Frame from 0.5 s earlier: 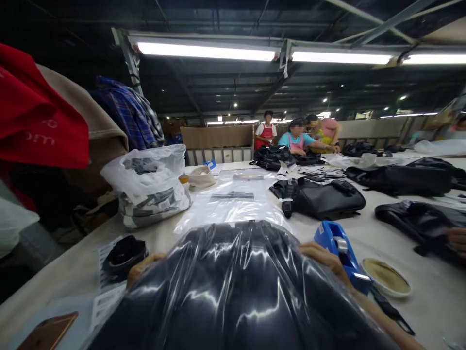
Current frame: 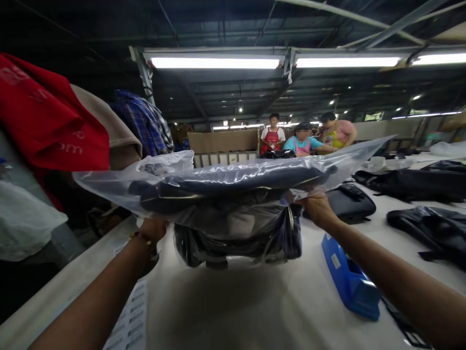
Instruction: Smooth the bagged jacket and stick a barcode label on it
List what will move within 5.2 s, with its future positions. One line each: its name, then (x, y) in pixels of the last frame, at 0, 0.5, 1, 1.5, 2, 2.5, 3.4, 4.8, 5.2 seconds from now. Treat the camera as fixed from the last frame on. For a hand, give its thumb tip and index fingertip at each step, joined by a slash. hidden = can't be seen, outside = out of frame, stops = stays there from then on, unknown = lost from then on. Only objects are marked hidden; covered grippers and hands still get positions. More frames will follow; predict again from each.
black jacket in clear plastic bag: (243, 289) (243, 285) (243, 270) (239, 245) (238, 261) (244, 285) (245, 297) (238, 298) (236, 294)

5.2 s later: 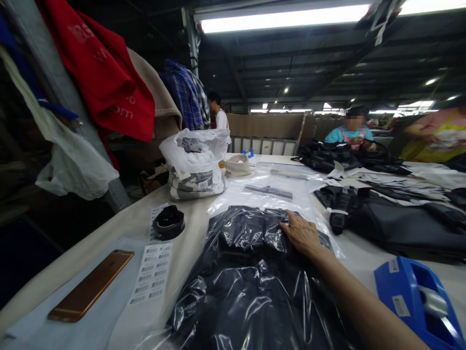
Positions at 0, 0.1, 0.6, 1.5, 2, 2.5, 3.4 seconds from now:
black jacket in clear plastic bag: (251, 287) (253, 285) (252, 280) (255, 271) (256, 276) (261, 288) (259, 296)
right hand: (281, 223)/(286, 213) (280, 221)/(284, 213) (292, 232)/(283, 227) (318, 285)/(310, 283) unknown

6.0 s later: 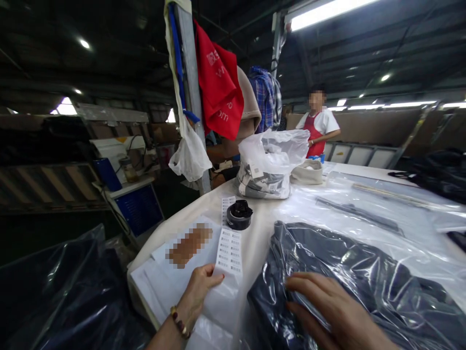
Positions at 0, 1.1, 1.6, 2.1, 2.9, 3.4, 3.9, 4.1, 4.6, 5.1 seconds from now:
sheet of barcode labels: (229, 251) (229, 239) (230, 240) (231, 243) stops
small white barcode label: hidden hidden hidden (241, 256) (237, 285) (275, 302) (289, 267) (322, 251) (356, 275) (350, 279)
left hand: (227, 278)/(227, 272) (239, 271)/(236, 269) (239, 274)/(236, 271) (233, 279)/(233, 273) (232, 268)/(230, 285) (279, 286)/(272, 304) (293, 259)/(279, 269) (329, 246)/(310, 251) (361, 274)/(348, 271) (352, 280)/(344, 276)
right hand: (293, 310)/(281, 293) (234, 256)/(229, 266) (233, 260)/(230, 272) (240, 249)/(237, 260) (244, 301)/(244, 277) (294, 316)/(283, 293) (318, 329)/(315, 309) (342, 321)/(321, 284) (343, 331)/(321, 287) (344, 326)/(321, 290)

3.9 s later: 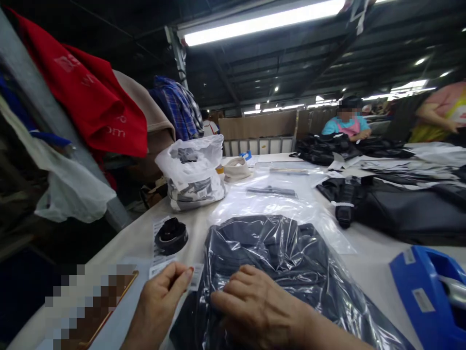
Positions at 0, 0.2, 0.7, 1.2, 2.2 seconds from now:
small white barcode label: (196, 277) (222, 246) (264, 246) (263, 251) (265, 255)
left hand: (194, 269)/(190, 284) (224, 239)/(216, 249) (266, 244)/(259, 246) (265, 251)/(260, 251) (267, 255)/(262, 255)
right hand: (217, 325)/(221, 304) (243, 299)/(233, 273) (250, 305)/(239, 273) (249, 301)/(240, 275) (251, 296)/(239, 275)

